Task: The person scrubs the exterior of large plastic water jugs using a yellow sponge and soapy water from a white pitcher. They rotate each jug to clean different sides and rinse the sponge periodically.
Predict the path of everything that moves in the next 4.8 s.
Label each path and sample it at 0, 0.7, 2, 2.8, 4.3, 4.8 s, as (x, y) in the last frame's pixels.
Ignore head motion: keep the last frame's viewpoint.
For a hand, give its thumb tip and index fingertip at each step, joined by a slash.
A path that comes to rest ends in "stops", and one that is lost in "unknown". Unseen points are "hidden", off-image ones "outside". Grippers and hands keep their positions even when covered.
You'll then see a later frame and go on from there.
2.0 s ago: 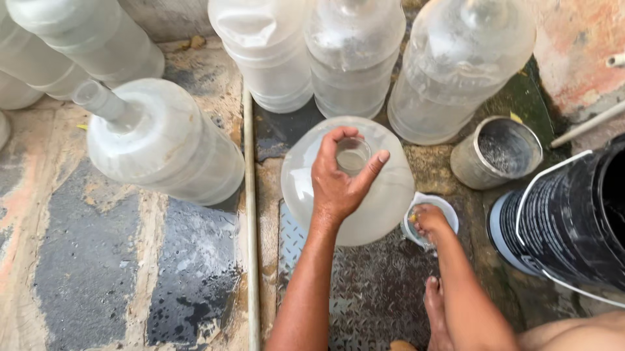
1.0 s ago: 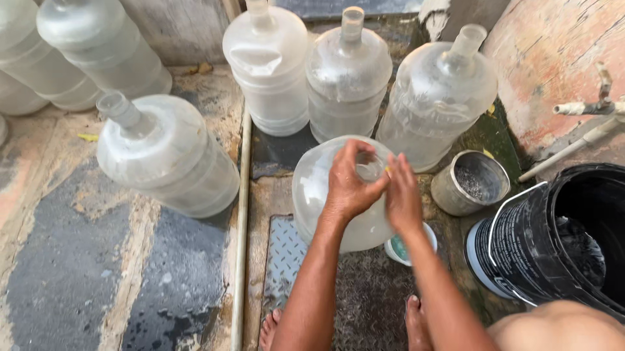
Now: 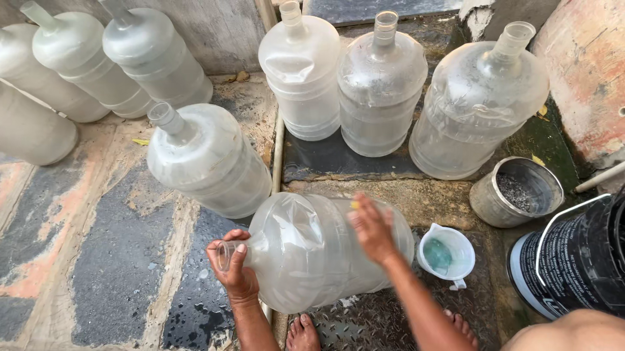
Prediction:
large clear plastic water jug: (327, 250) (322, 257) (327, 231) (337, 230) (327, 237) (328, 242)
yellow sponge: (356, 207) (351, 205) (391, 191) hidden hidden hidden
left hand: (241, 249)/(222, 244) (207, 270)/(209, 267) (281, 257)/(257, 255) (310, 240)/(284, 226) (326, 217)/(310, 199) (349, 234)/(331, 210)
right hand: (354, 214)/(356, 194) (330, 233)/(336, 205) (384, 190)/(394, 170) (306, 250)/(306, 225) (389, 247)/(413, 231) (378, 195)/(400, 180)

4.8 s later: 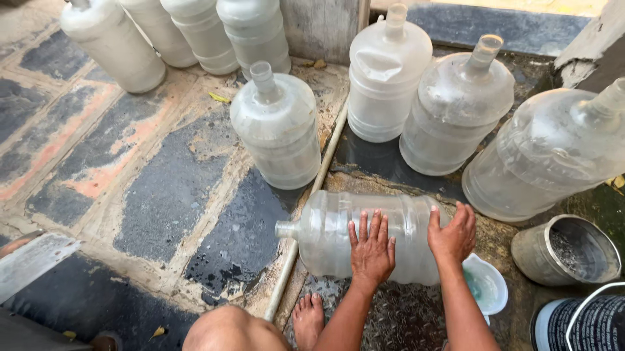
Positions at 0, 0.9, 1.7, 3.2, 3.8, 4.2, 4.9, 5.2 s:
large clear plastic water jug: (371, 237) (376, 235) (373, 238) (378, 228) (379, 216) (381, 223) stops
yellow sponge: hidden hidden (429, 204) (410, 214) (363, 205) (397, 201) (454, 203) (434, 198)
left hand: (396, 234)/(384, 209) (363, 208)/(346, 192) (376, 230)/(364, 208) (391, 253)/(365, 236) (356, 225)/(339, 208) (357, 238)/(339, 221) (312, 212)/(286, 236) (307, 214)/(287, 212)
right hand: (432, 209)/(458, 203) (434, 243)/(459, 240) (392, 211)/(415, 198) (388, 229)/(405, 206) (348, 231)/(356, 199) (371, 220)/(385, 194) (420, 215)/(442, 195) (391, 211)/(419, 194)

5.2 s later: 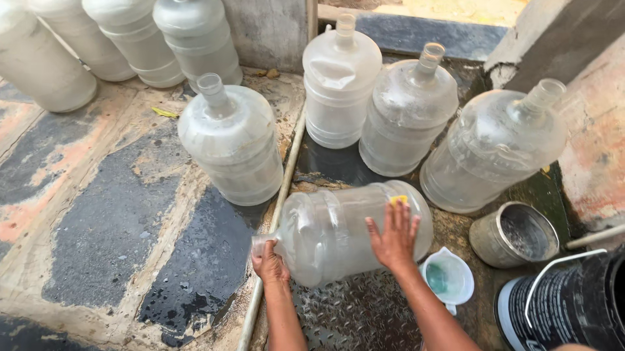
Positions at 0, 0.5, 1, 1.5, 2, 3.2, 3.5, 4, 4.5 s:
large clear plastic water jug: (350, 232) (340, 237) (339, 240) (355, 211) (376, 215) (373, 210) (384, 203) (379, 205) (378, 208)
yellow sponge: (398, 202) (385, 205) (369, 203) (397, 175) (412, 180) (443, 219) (450, 228) hidden hidden
left hand: (274, 231)/(252, 231) (256, 234)/(244, 226) (257, 226)/(239, 222) (369, 188)/(342, 168) (408, 213)/(391, 182) (386, 203)/(373, 179) (408, 188)/(389, 166) stops
right hand: (360, 219)/(384, 199) (365, 218)/(376, 199) (356, 220)/(366, 198) (392, 196)/(392, 178) (405, 205)/(404, 181) (430, 271)/(434, 270) (455, 221)/(454, 217) (401, 198)/(406, 188) (381, 240)/(398, 211)

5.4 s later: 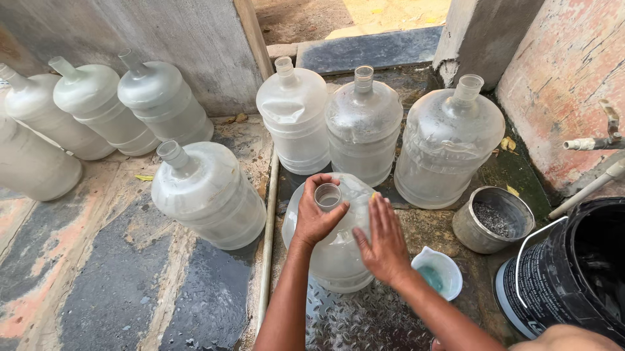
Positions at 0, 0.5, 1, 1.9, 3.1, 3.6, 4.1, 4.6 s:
yellow sponge: (375, 197) (388, 213) (386, 199) (377, 219) (375, 247) (336, 261) (383, 268) (419, 274)
left hand: (345, 203)/(327, 178) (357, 212)/(339, 192) (357, 237)/(353, 204) (350, 217)/(331, 192) stops
right hand: (353, 233)/(369, 200) (373, 243)/(385, 211) (377, 218)/(384, 194) (362, 260)/(365, 231) (380, 262)/(369, 257) (338, 278)/(330, 254) (433, 262)/(431, 260) (430, 234)/(427, 236)

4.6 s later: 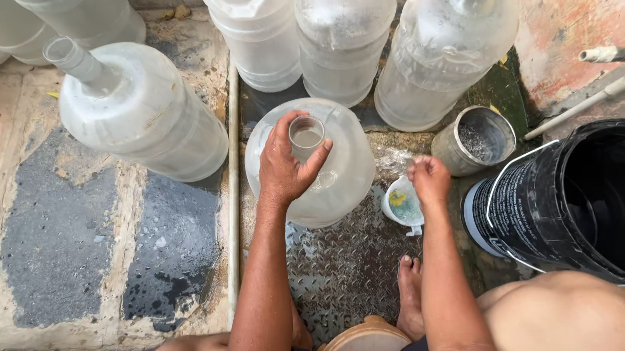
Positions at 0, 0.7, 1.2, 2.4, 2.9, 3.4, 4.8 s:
large clear plastic water jug: (311, 163) (306, 164) (308, 168) (293, 164) (297, 177) (286, 188) (304, 173)
yellow sponge: (396, 199) (349, 170) (312, 210) (306, 169) (327, 154) (316, 162) (385, 198)
left hand: (328, 143)/(303, 115) (327, 139)/(300, 110) (330, 144)/(303, 112) (314, 115)/(282, 106) (237, 138)/(210, 129) (210, 159)/(192, 150) (323, 146)/(294, 123)
right hand: (412, 158)/(408, 160) (344, 173)/(349, 159) (310, 198)/(319, 161) (301, 197)/(312, 160) (341, 176)/(342, 144) (325, 177)/(318, 151) (385, 202)/(384, 200)

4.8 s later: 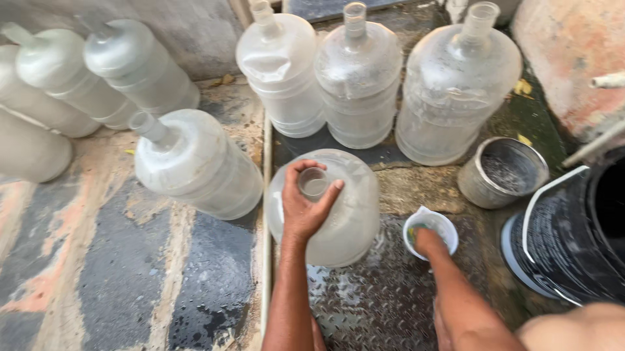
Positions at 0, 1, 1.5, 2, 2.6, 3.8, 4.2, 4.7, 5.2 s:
large clear plastic water jug: (323, 208) (324, 207) (315, 212) (304, 225) (304, 233) (332, 207) (331, 211) (320, 214) (305, 222)
yellow sponge: (413, 233) (359, 201) (358, 188) (352, 193) (369, 201) (336, 230) (335, 213) (334, 193) (338, 203)
left hand: (339, 184)/(313, 165) (350, 169)/(322, 160) (263, 186)/(233, 185) (234, 213)/(210, 212) (218, 214)/(205, 217) (353, 182)/(329, 158) (355, 175)/(322, 158) (316, 195)/(298, 172) (252, 216)/(233, 196)
right hand: (414, 237)/(414, 235) (335, 232)/(348, 194) (371, 205)/(370, 182) (349, 213)/(352, 190) (367, 205)/(368, 195) (328, 260)/(336, 223) (343, 227)/(355, 194) (346, 219)/(342, 193) (341, 229)/(349, 201)

